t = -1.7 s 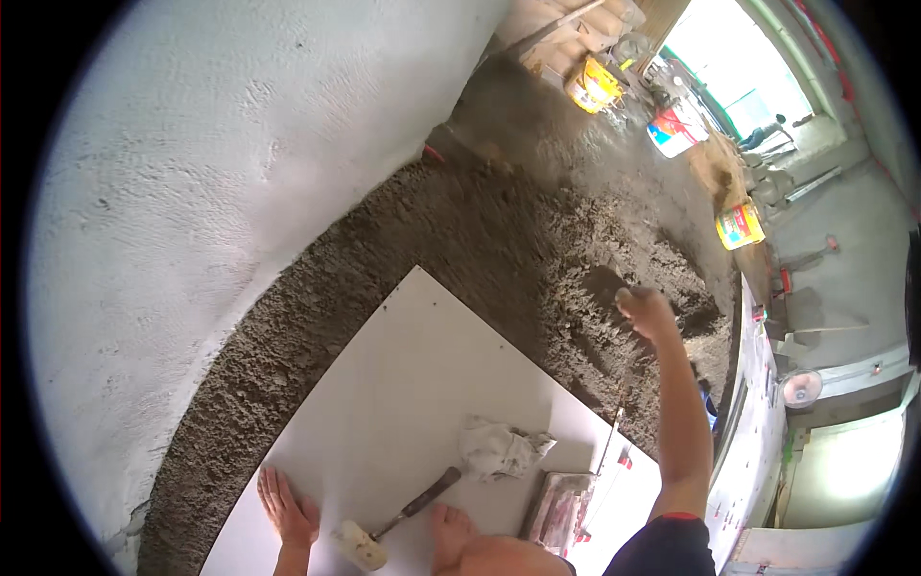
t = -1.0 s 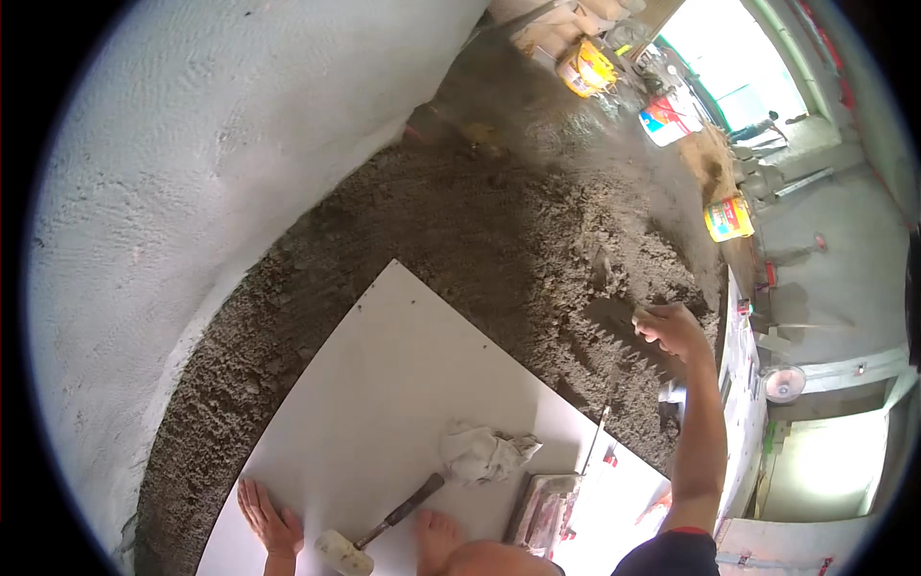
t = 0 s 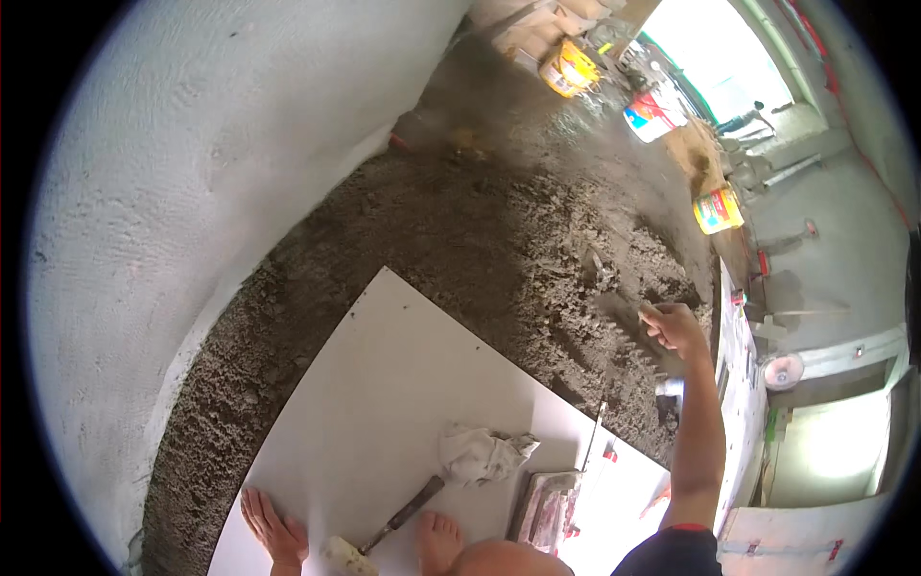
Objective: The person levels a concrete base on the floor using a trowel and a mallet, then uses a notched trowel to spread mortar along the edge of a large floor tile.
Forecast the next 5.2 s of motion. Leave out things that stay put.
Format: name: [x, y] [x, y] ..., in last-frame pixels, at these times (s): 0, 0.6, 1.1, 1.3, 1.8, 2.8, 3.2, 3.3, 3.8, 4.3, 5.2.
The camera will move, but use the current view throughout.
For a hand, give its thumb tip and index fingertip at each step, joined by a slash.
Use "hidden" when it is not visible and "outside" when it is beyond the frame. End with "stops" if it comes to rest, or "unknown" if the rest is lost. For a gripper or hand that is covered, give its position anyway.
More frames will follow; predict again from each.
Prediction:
notched trowel with wooden handle: [633, 320] [571, 294] [603, 319] [618, 278] [566, 327] [540, 307] [515, 279] [509, 274] [438, 251] [330, 303] [320, 335]
right hand: [640, 308]/[644, 323] [569, 289]/[576, 305] [605, 307]/[608, 313] [609, 295]/[619, 296] [566, 329]/[575, 329] [540, 313]/[550, 310] [510, 282]/[518, 275] [509, 282]/[514, 277] [445, 252]/[460, 251] [340, 280]/[368, 305] [325, 329]/[345, 320]

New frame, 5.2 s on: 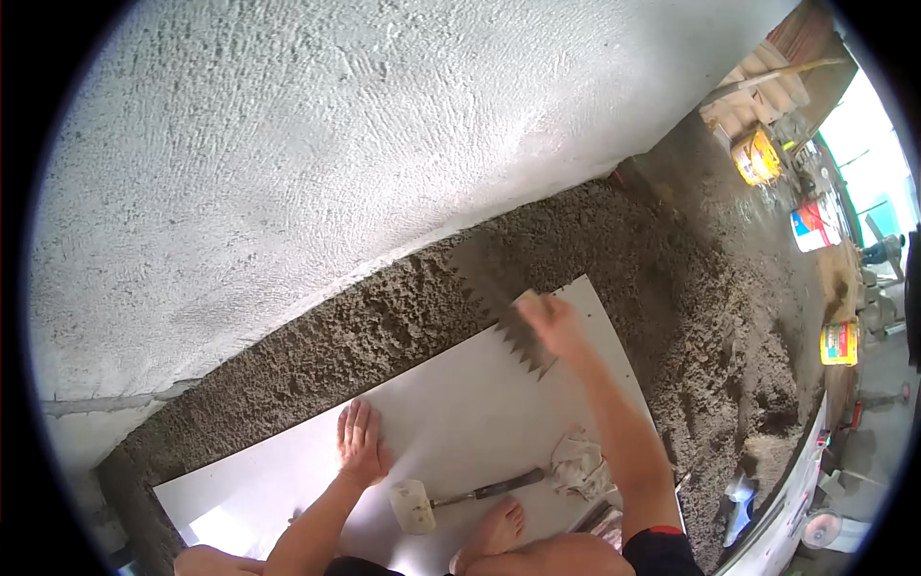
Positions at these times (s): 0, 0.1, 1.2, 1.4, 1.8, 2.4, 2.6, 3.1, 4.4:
notched trowel with wooden handle: [507, 305] [536, 288] [593, 255] [553, 276] [461, 330] [462, 344] stops
white-headed rubber mallet: [455, 498] [455, 498] [455, 498] [455, 498] [455, 498] [455, 498] [455, 498] [467, 480] [695, 268]
right hand: [524, 302]/[535, 303] [551, 282]/[558, 292] [616, 241]/[617, 270] [576, 256]/[586, 286] [473, 319]/[487, 337] [562, 328]/[571, 314] [547, 348]/[556, 333] [480, 489]/[473, 474] [701, 250]/[695, 252]

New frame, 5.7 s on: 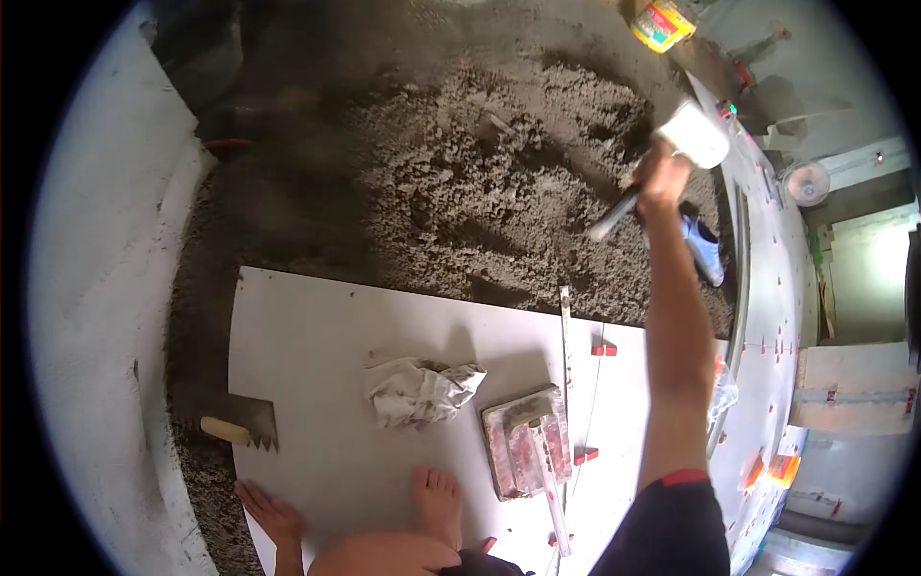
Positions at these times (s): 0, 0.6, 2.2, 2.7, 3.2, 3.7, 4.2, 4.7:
white-headed rubber mallet: [666, 164] [656, 148] [604, 252] [559, 227] [599, 183] [612, 129] [574, 205] [573, 235]
left hand: [276, 498]/[247, 481] [253, 492]/[230, 489] [245, 485]/[236, 492] [252, 485]/[234, 484] [252, 483]/[233, 484] [252, 481]/[231, 484] [252, 479]/[233, 483] [254, 476]/[236, 475]
right hand: [646, 149]/[640, 160] [644, 131]/[636, 141] [595, 240]/[594, 247] [548, 214]/[549, 225] [576, 157]/[575, 157] [587, 110]/[586, 123] [559, 188]/[559, 200] [563, 220]/[558, 226]

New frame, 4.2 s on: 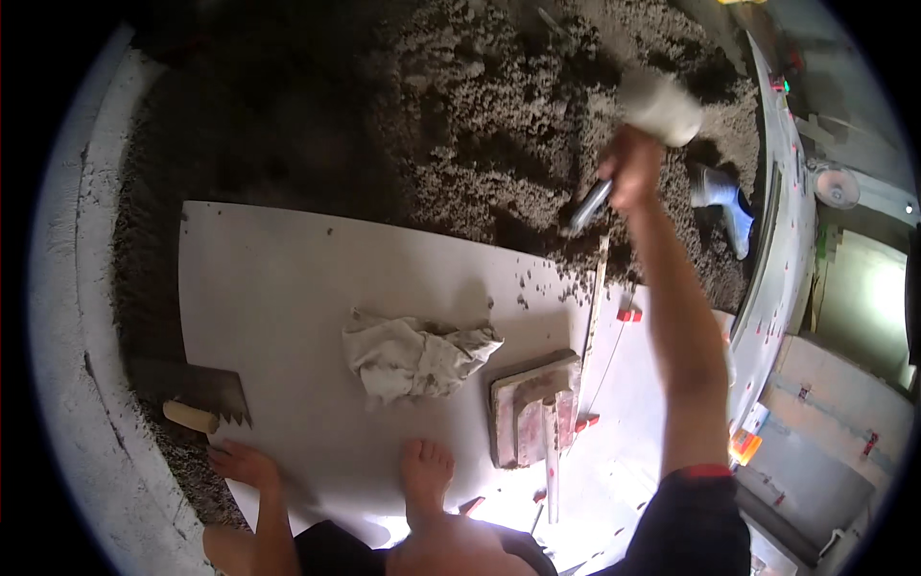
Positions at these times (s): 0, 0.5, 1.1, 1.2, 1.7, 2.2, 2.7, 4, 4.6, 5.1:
white-headed rubber mallet: [636, 141] [635, 178] [706, 374] [687, 393] [656, 396] [666, 385] [679, 382] stops
left hand: [229, 441]/[210, 447] [230, 434]/[212, 437] [217, 421]/[208, 425] [211, 420]/[204, 425] [211, 420]/[205, 424] [211, 417]/[204, 425] [213, 421]/[203, 423] [210, 422]/[198, 425] stops
right hand: [624, 116]/[620, 131] [619, 156]/[611, 162] [690, 339]/[684, 348] [676, 364]/[670, 374] [639, 389]/[640, 388] [646, 376]/[650, 373] [657, 373]/[661, 373] [617, 427]/[603, 423] [625, 302]/[636, 308] [626, 281]/[633, 304]

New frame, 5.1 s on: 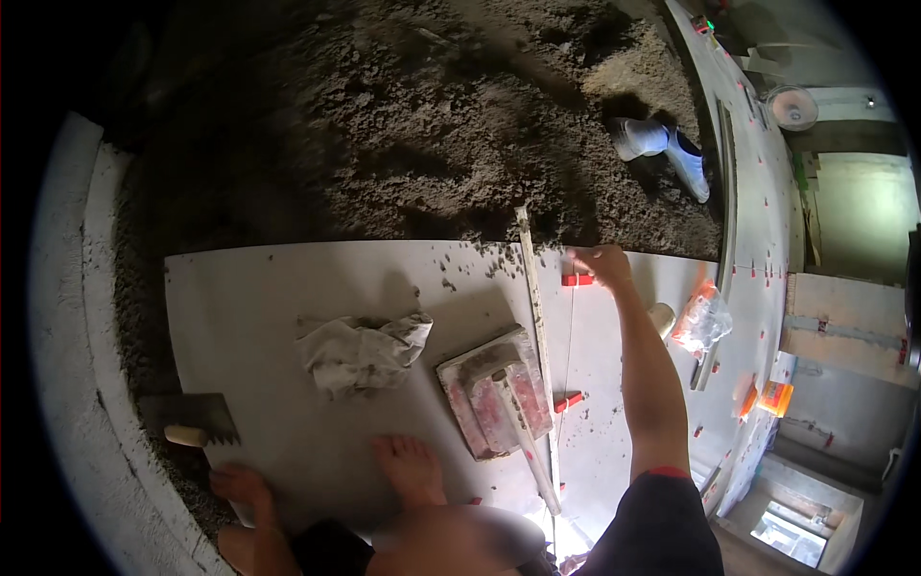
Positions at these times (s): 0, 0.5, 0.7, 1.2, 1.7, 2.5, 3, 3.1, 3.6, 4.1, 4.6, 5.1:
notched trowel with wooden handle: [187, 422] [187, 422] [187, 422] [187, 422] [187, 422] [187, 422] [172, 418] [158, 408] [438, 222] [405, 226] [459, 108] [427, 105]
right hand: [571, 250]/[588, 272] [582, 250]/[596, 260] [592, 246]/[598, 249] [584, 247]/[577, 244] [622, 258]/[618, 253] [386, 386]/[383, 360] [189, 439]/[181, 418] [197, 417]/[183, 399] [463, 209]/[451, 198] [425, 201]/[422, 193] [493, 105]/[495, 94] [422, 248]/[420, 248]

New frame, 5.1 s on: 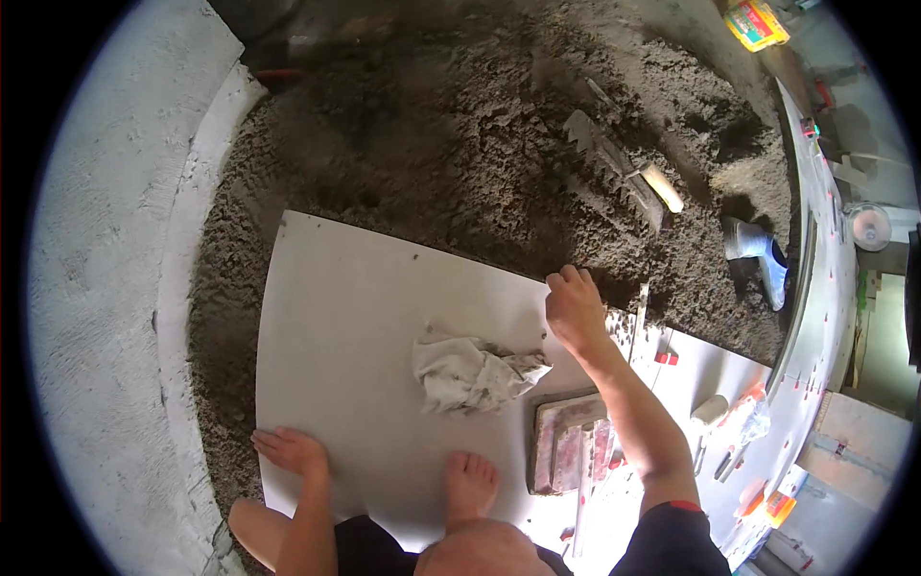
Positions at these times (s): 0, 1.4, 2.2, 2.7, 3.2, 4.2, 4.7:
white-headed rubber mallet: [705, 429] [638, 272] [596, 190] [592, 183] [570, 248] [595, 270] [346, 252]
right hand: [555, 294]/[552, 293] [640, 278]/[644, 289] [592, 229]/[596, 230] [608, 199]/[610, 209] [602, 256]/[596, 256] [608, 264]/[607, 252] [387, 243]/[401, 227]

